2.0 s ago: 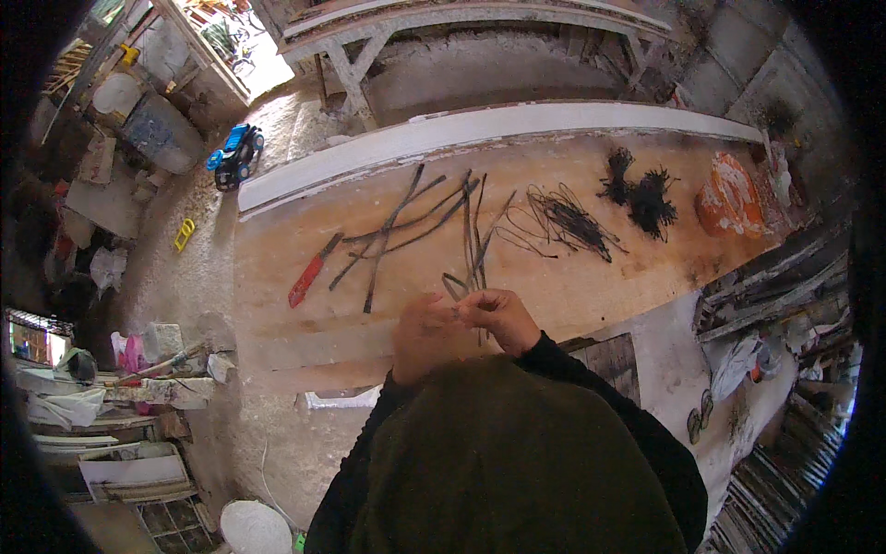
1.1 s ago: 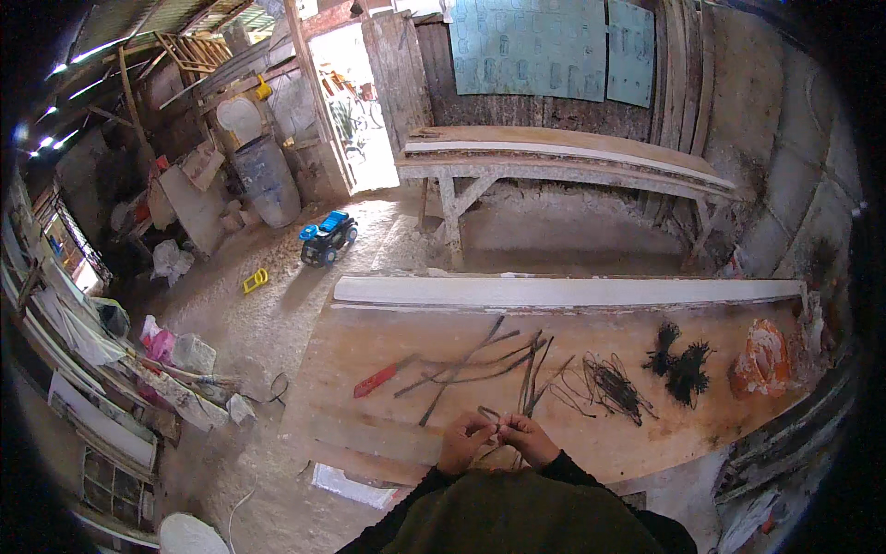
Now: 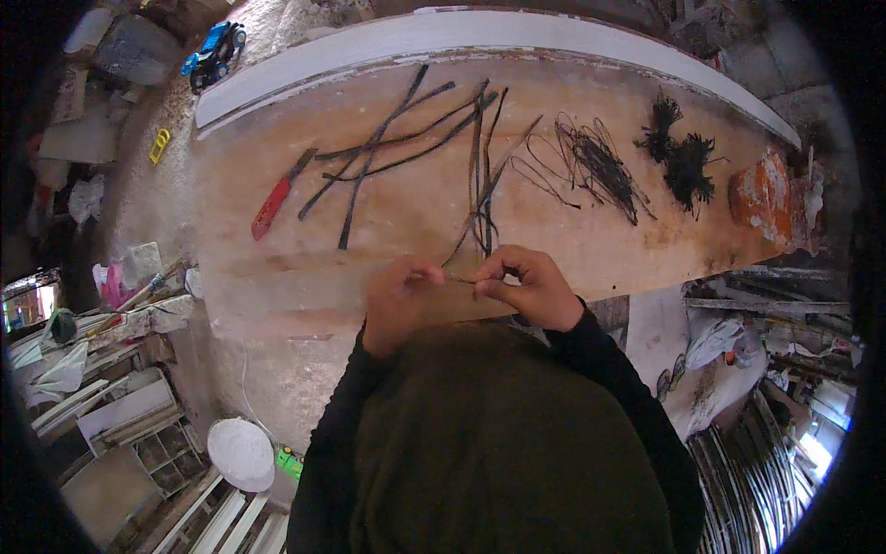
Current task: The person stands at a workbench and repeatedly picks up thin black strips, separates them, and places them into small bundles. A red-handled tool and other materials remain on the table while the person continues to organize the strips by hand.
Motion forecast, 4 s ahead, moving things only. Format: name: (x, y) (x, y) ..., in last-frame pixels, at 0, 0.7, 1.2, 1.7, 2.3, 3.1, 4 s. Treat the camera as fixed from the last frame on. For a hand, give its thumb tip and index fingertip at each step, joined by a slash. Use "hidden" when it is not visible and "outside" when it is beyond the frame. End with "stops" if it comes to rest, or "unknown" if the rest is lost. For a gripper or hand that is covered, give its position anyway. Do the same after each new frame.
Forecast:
thin black strip: (464, 280) (480, 277) (487, 228) (438, 241) (428, 255) (408, 254) (404, 265)
left hand: (438, 281)/(436, 273) (464, 335)/(472, 324) (418, 253)/(430, 233) (397, 256)/(401, 250) (385, 268)/(388, 258) (387, 230)/(385, 226) (380, 231)/(379, 226)
right hand: (482, 288)/(483, 282) (500, 249)/(500, 241) (506, 228)/(495, 224) (486, 241)/(478, 231) (447, 223)/(444, 209) (445, 300)/(442, 292) (442, 316)/(433, 305)

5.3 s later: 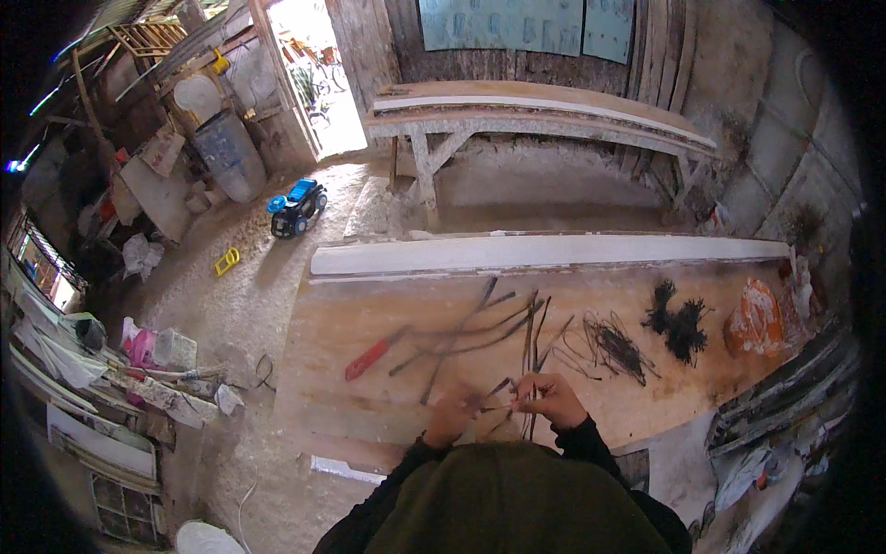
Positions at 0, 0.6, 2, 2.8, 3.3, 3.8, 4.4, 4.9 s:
thin black strip: (496, 391) (468, 406) (490, 387) (470, 396) (490, 396) (487, 398) (496, 401) (514, 407)
left hand: (483, 405)/(481, 401) (451, 380)/(446, 375) (462, 380)/(459, 379) (444, 371)/(442, 368) (459, 382)/(456, 381) (460, 381)/(457, 380) (479, 391)/(475, 387) (495, 406)/(497, 406)
right hand: (517, 408)/(518, 403) (493, 441)/(493, 435) (532, 398)/(529, 397) (501, 432)/(504, 433) (541, 407)/(537, 417) (531, 421)/(534, 427) (529, 422)/(525, 417) (533, 398)/(536, 388)

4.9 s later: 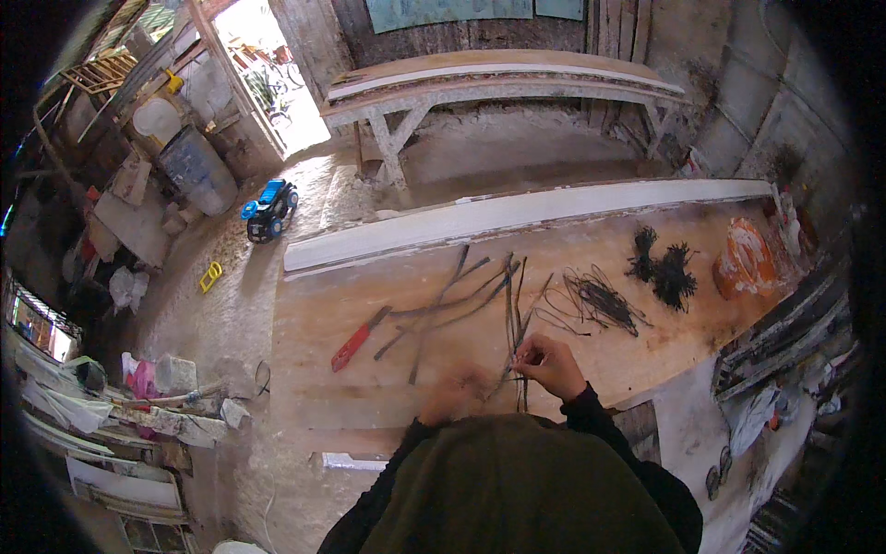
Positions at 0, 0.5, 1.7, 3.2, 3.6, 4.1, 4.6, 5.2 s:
thin black strip: (501, 379) (513, 363) hidden hidden hidden hidden hidden hidden
flat black strip: (509, 319) (509, 319) (509, 319) (480, 419) (488, 408) (439, 348) (503, 330) (533, 331)
left hand: (482, 381)/(484, 381) (513, 409)/(513, 409) (423, 352)/(425, 346) (413, 431)/(410, 422) (410, 445)/(411, 441) (461, 410)/(465, 408) (501, 400)/(504, 395) (514, 390)/(515, 388)
right hand: (519, 368)/(522, 357) (527, 336)/(526, 331) (562, 338)/(565, 336) (561, 394)/(566, 397) (578, 353)/(573, 356) (490, 392)/(485, 387) (507, 393)/(508, 389) (524, 384)/(528, 383)

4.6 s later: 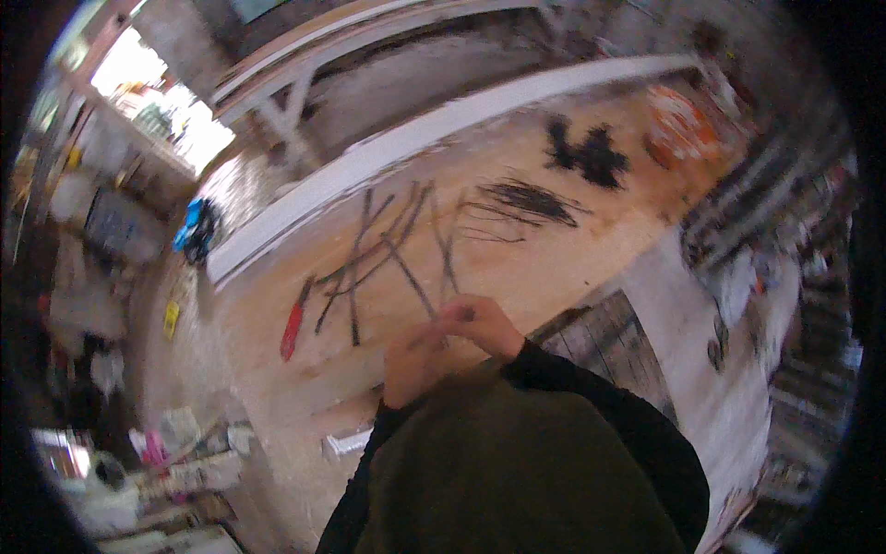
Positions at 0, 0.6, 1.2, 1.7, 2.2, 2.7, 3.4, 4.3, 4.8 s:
flat black strip: (401, 263) (429, 259) (433, 205) (460, 175) (578, 98) (533, 146) (534, 163) (534, 153) (525, 170)
left hand: (438, 336)/(441, 330) (451, 322)/(452, 319) (469, 228)/(474, 230) (514, 218)/(512, 219) (615, 162)/(615, 163) (572, 165)/(566, 164) (536, 197)/(534, 192) (539, 177)/(536, 173) (532, 188)/(531, 184)
right hand: (439, 327)/(440, 322) (458, 312)/(463, 310) (485, 232)/(478, 224) (545, 218)/(537, 211) (629, 177)/(630, 172) (598, 163)/(594, 159) (541, 201)/(535, 193) (548, 170)/(546, 169) (542, 175)/(540, 174)

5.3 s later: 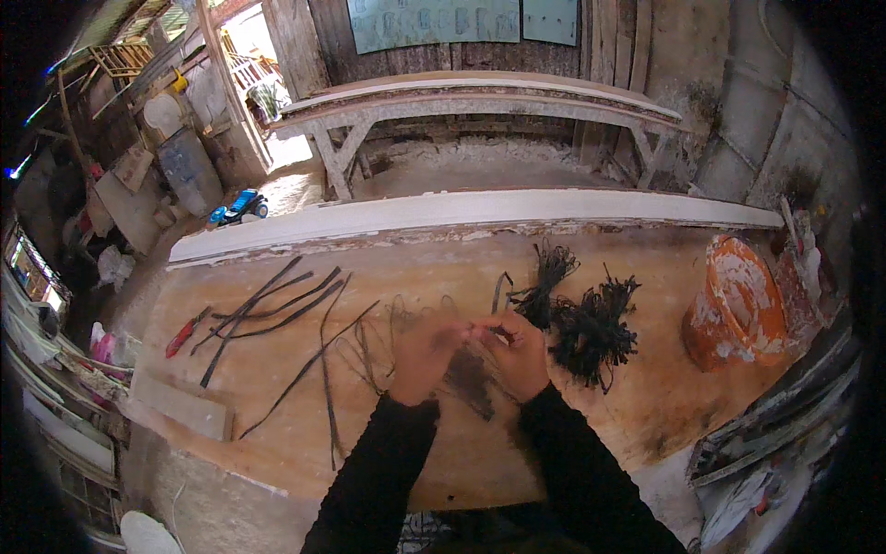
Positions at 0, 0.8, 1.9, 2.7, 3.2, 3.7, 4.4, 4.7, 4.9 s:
flat black strip: (498, 294) (478, 336) (468, 324) (474, 334) (463, 336) (471, 335) (500, 316) stops
left hand: (458, 334)/(458, 328) (470, 329)/(467, 328) (450, 323)/(447, 326) (463, 338)/(460, 323) (457, 334)/(452, 325) (465, 339)/(459, 332) (462, 337)/(457, 336) (465, 340)/(462, 342) (469, 343)/(466, 345)
right hand: (479, 331)/(476, 320) (487, 332)/(477, 333) (475, 345)/(482, 336) (494, 341)/(487, 328) (479, 347)/(472, 339) (478, 340)/(475, 338) (475, 348)/(467, 332) (473, 354)/(464, 340) (477, 355)/(471, 343)

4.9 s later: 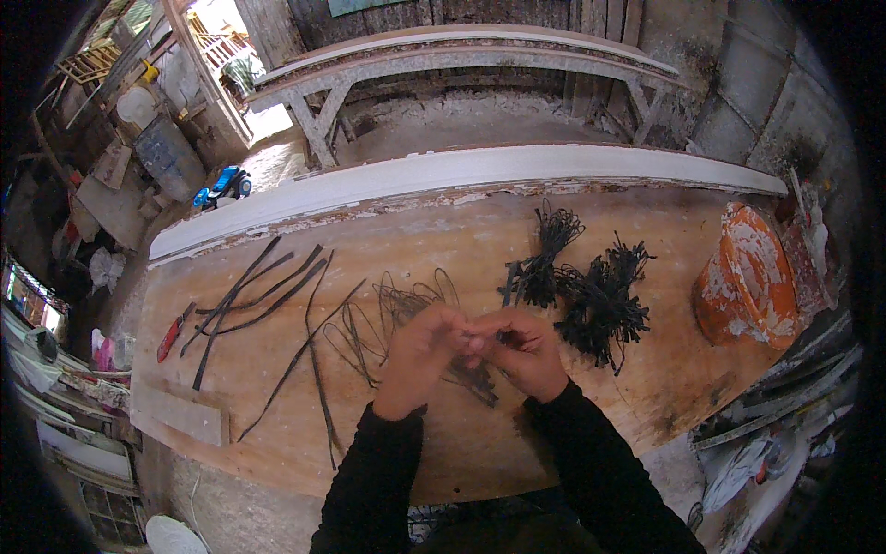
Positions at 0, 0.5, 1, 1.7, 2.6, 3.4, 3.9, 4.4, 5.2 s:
flat black strip: (507, 294) (479, 326) (468, 329) (463, 348) (495, 306) (450, 326) (460, 330) (493, 333) (467, 343)
left hand: (467, 331)/(464, 332) (394, 308)/(393, 306) (456, 340)/(456, 328) (440, 324)/(432, 320) (469, 328)/(466, 323) (409, 309)/(406, 310) (416, 304)/(417, 314) (465, 358)/(455, 359) (443, 321)/(442, 318)
right hand: (477, 344)/(469, 330) (469, 347)/(464, 339) (483, 339)/(468, 332) (474, 355)/(457, 349) (522, 290)/(514, 287) (502, 338)/(474, 315) (484, 360)/(471, 342) (517, 303)/(508, 286) (489, 394)/(487, 380)

